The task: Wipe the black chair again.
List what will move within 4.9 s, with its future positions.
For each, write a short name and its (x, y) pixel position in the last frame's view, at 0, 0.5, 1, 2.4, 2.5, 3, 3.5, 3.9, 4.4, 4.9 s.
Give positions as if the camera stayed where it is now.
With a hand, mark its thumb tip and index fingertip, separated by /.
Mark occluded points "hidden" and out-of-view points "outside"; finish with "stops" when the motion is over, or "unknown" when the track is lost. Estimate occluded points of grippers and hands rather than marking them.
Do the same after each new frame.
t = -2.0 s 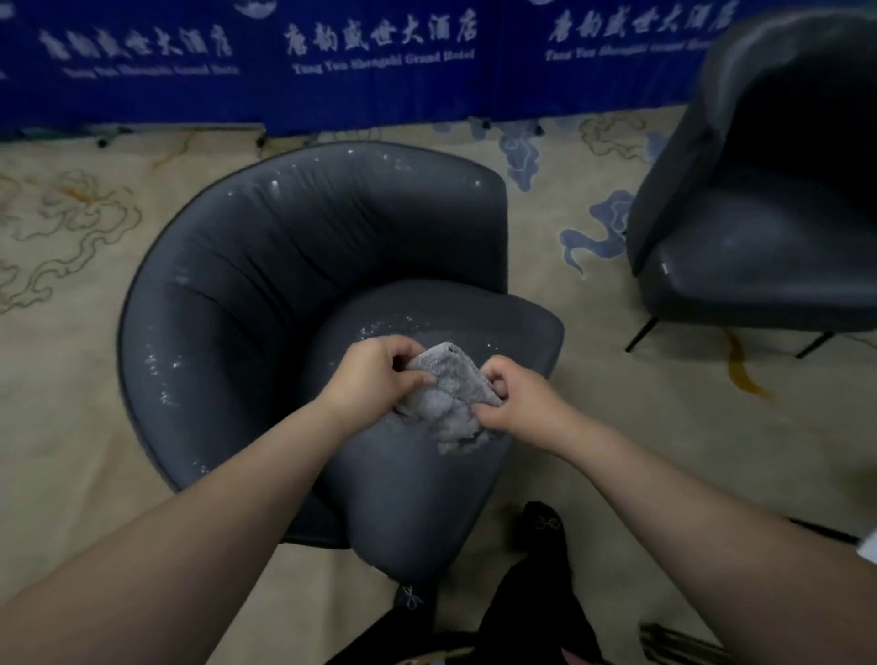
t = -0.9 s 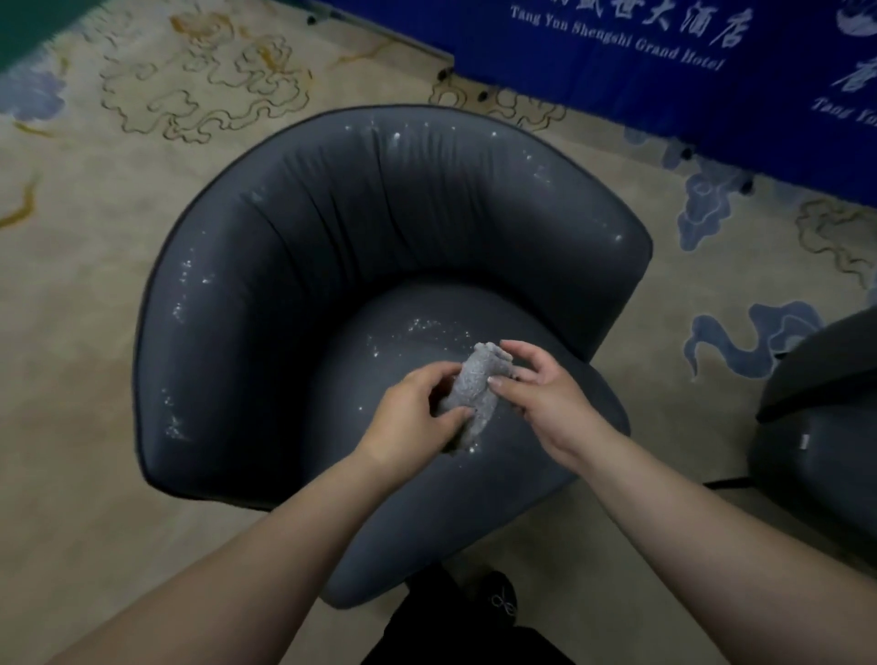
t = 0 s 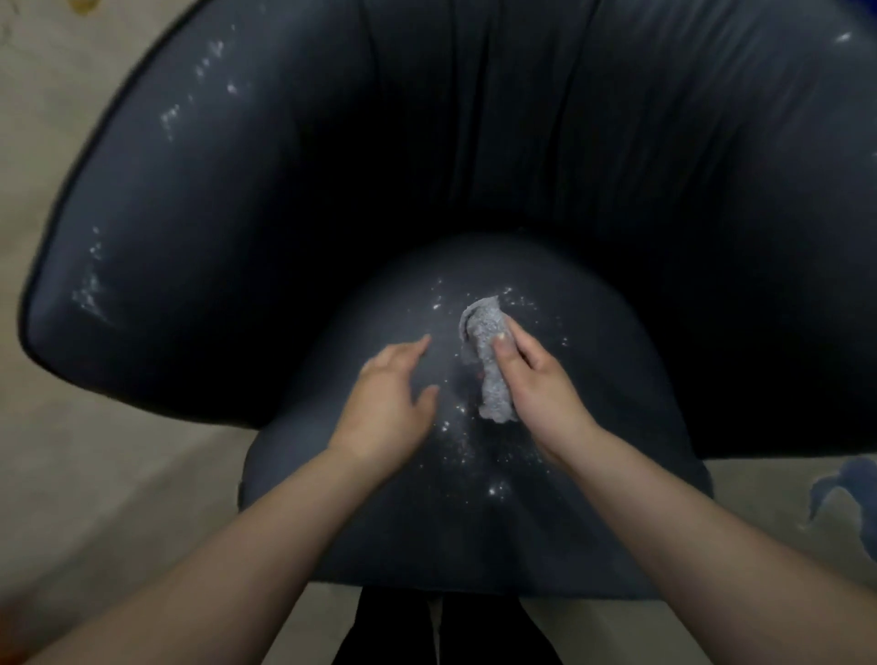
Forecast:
small gray cleaning cloth: (489, 357) (396, 322) (387, 312) (491, 273) (479, 317) (506, 288) (507, 224) (567, 245) (554, 272) (567, 331)
left hand: (435, 385)/(424, 331) (360, 385)/(344, 343) (361, 371)/(348, 330) (436, 304)/(433, 266) (442, 299)/(439, 261) (482, 288)/(476, 243) (480, 291)/(476, 244) (475, 293)/(475, 247) (479, 304)/(477, 260) (496, 323)/(508, 281)
right hand: (493, 334)/(494, 310) (398, 335)/(401, 301) (390, 324)/(384, 296) (495, 294)/(485, 268) (480, 339)/(467, 316) (508, 307)/(503, 280) (519, 230)/(510, 213) (556, 250)/(569, 247) (552, 290)/(544, 272) (565, 358)/(556, 329)

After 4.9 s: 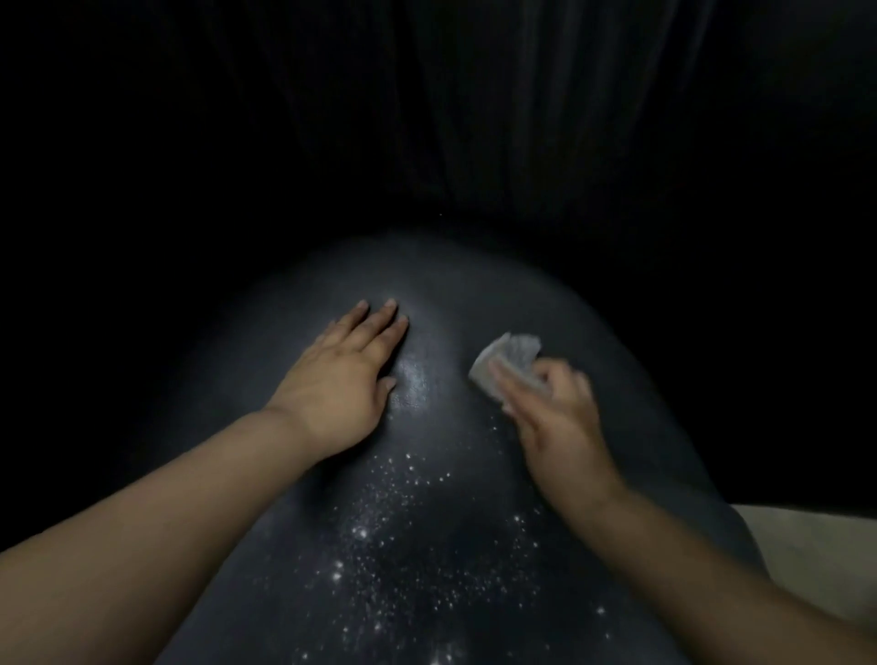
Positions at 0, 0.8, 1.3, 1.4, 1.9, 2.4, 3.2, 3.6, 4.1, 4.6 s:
small gray cleaning cloth: (504, 363) (500, 354) (405, 362) (377, 426) (313, 486) (190, 522) (200, 469) (229, 588) (271, 626) (329, 664)
left hand: (396, 373)/(401, 304) (305, 395)/(322, 334) (228, 446)/(241, 381) (220, 455)/(232, 388) (170, 501)/(173, 426) (170, 558)/(148, 457) (211, 644)/(153, 545) outside/(111, 625) outside/(136, 634) outside/(181, 604)
right hand: (510, 403)/(487, 363) (495, 384)/(490, 338) (400, 382)/(397, 349) (373, 455)/(369, 418) (331, 523)/(277, 501) (214, 552)/(155, 542) (232, 489)/(181, 479) (265, 595)/(216, 598) (309, 612)/(259, 653) outside

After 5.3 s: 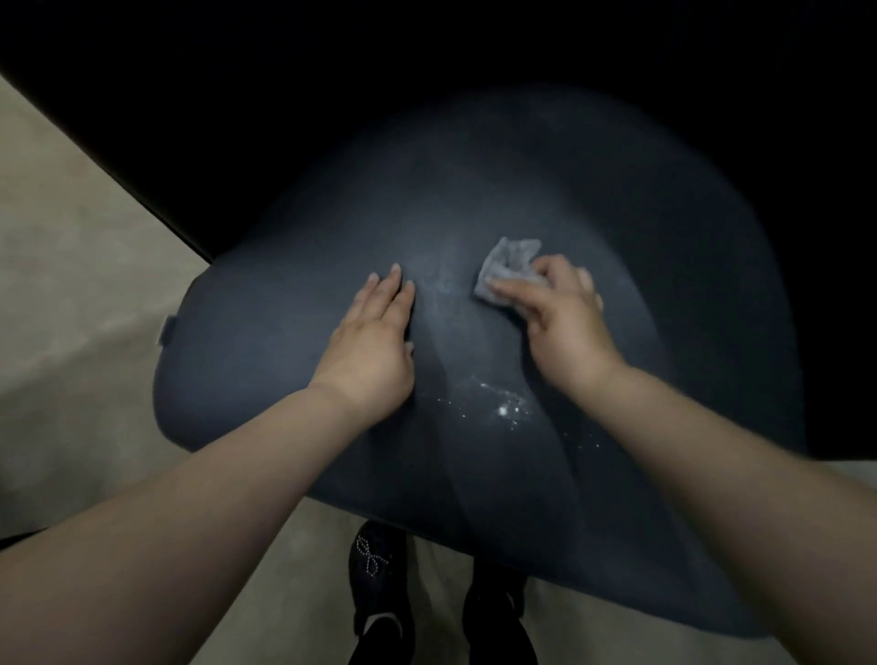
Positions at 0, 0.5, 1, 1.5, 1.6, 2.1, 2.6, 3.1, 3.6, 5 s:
small gray cleaning cloth: (508, 271) (565, 311) (630, 369) (632, 421) (657, 412) (657, 412) (448, 340) (564, 336) (453, 333) (338, 283)
left hand: (405, 335)/(404, 271) (471, 353)/(480, 282) (539, 349)/(529, 272) (561, 352)/(549, 275) (554, 349)/(549, 276) (449, 351)/(445, 284) (364, 330)/(364, 276) (330, 336)/(328, 281) (296, 354)/(294, 306) (222, 401)/(216, 352)
right hand: (520, 302)/(484, 286) (574, 340)/(545, 316) (621, 413)/(608, 371) (617, 461)/(610, 413) (649, 453)/(650, 406) (621, 435)/(651, 392) (414, 375)/(422, 319) (541, 372)/(545, 320) (470, 379)/(442, 333) (347, 317)/(323, 276)

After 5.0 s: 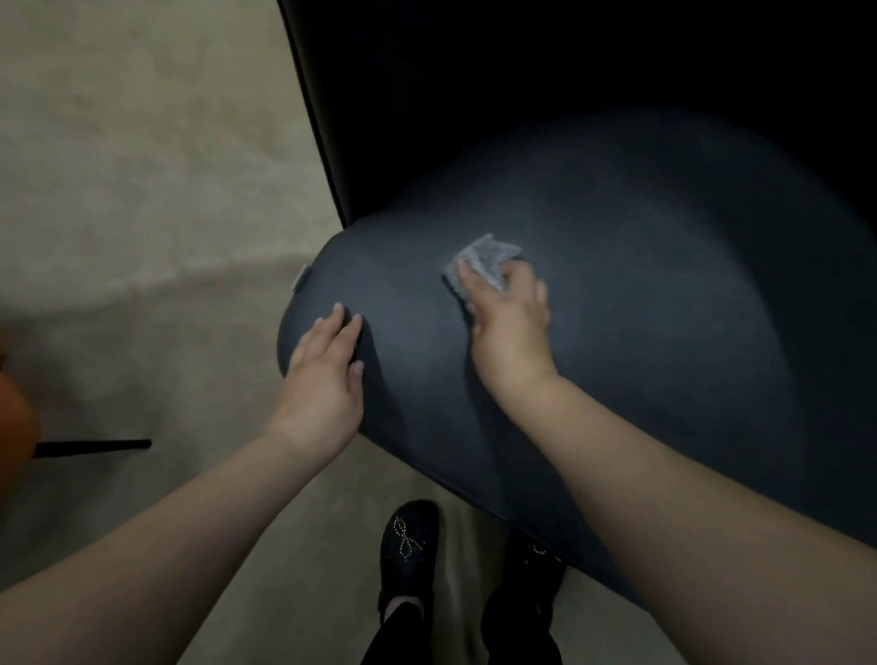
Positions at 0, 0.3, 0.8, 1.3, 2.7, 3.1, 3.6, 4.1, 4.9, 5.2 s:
small gray cleaning cloth: (481, 265) (416, 349) (676, 278) outside outside outside outside outside outside outside
left hand: (354, 354)/(353, 307) (356, 375)/(353, 318) (393, 335)/(377, 265) (291, 1)/outside outside outside outside outside outside outside
right hand: (481, 300)/(467, 256) (450, 392)/(405, 365) (672, 304)/(672, 242) outside outside outside outside outside outside outside

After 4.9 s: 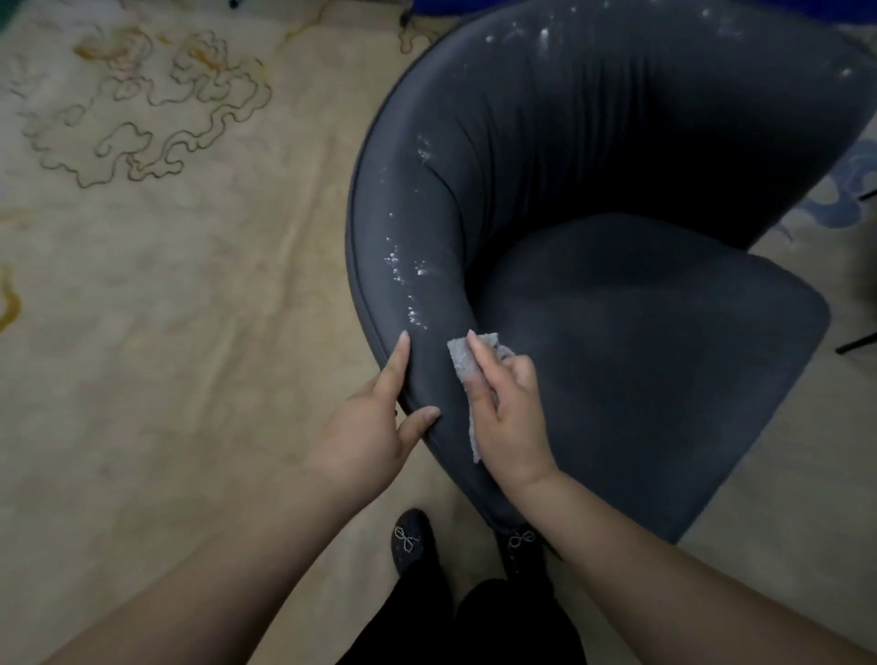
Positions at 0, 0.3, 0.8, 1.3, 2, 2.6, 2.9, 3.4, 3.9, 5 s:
small gray cleaning cloth: (474, 367) (414, 265) (402, 241) (404, 241) (441, 375) (396, 223) (388, 174) (434, 161) (447, 130) (460, 90)
left hand: (436, 406)/(402, 327) (437, 385)/(355, 320) (436, 362)/(349, 294) (401, 345)/(345, 285) (387, 345)/(353, 295) (392, 280)/(341, 227) (404, 256)/(344, 198) (403, 195)/(375, 120) (429, 166)/(392, 102) (430, 153)/(395, 94)
right hand: (470, 370)/(470, 332) (406, 294)/(391, 256) (404, 271)/(384, 243) (407, 269)/(387, 238) (436, 402)/(417, 366) (395, 247)/(376, 217) (386, 198)/(369, 164) (426, 184)/(428, 143) (443, 152)/(446, 112) (453, 109)/(463, 72)

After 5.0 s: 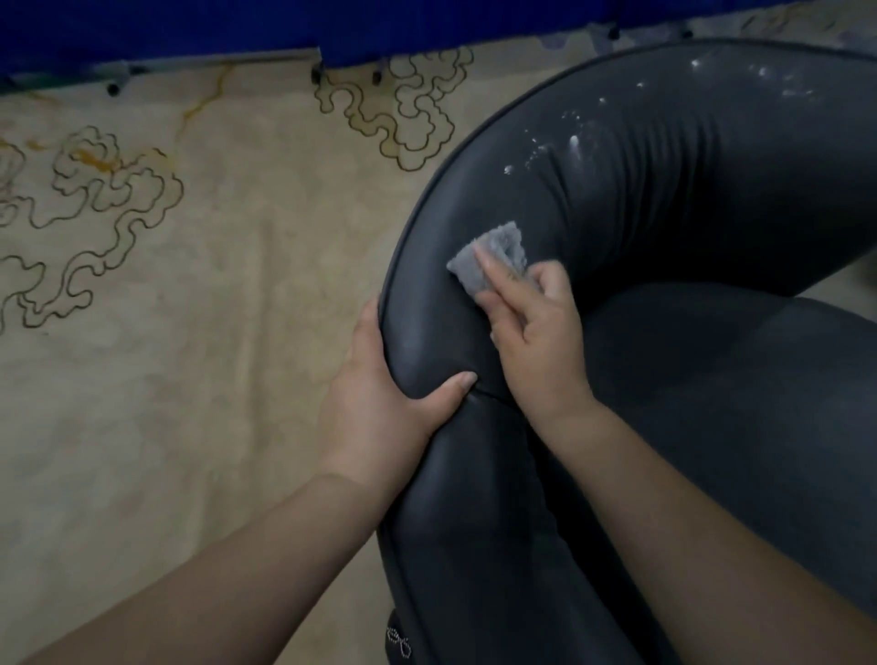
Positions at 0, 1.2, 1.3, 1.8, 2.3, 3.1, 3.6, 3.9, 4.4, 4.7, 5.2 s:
small gray cleaning cloth: (491, 262) (574, 169) (570, 196) (585, 128) (584, 147) (574, 153) (660, 69) (618, 110) (613, 65) (614, 64) (729, 76)
left hand: (477, 377)/(393, 287) (527, 242)/(471, 130) (537, 230)/(487, 137) (541, 210)/(499, 126) (541, 201)/(504, 126) (544, 198)/(505, 114) (558, 179)/(514, 124) (576, 166)/(549, 103) (574, 150)/(559, 90) (576, 160)/(559, 96) (666, 114)/(645, 73)
right hand: (486, 289)/(491, 237) (560, 185)/(580, 143) (556, 214)/(580, 171) (569, 153)/(578, 109) (570, 173)/(574, 133) (560, 177)/(566, 133) (642, 85)/(652, 49) (603, 130)/(613, 93) (599, 83)/(598, 53) (603, 79)/(604, 50) (717, 97)/(729, 63)

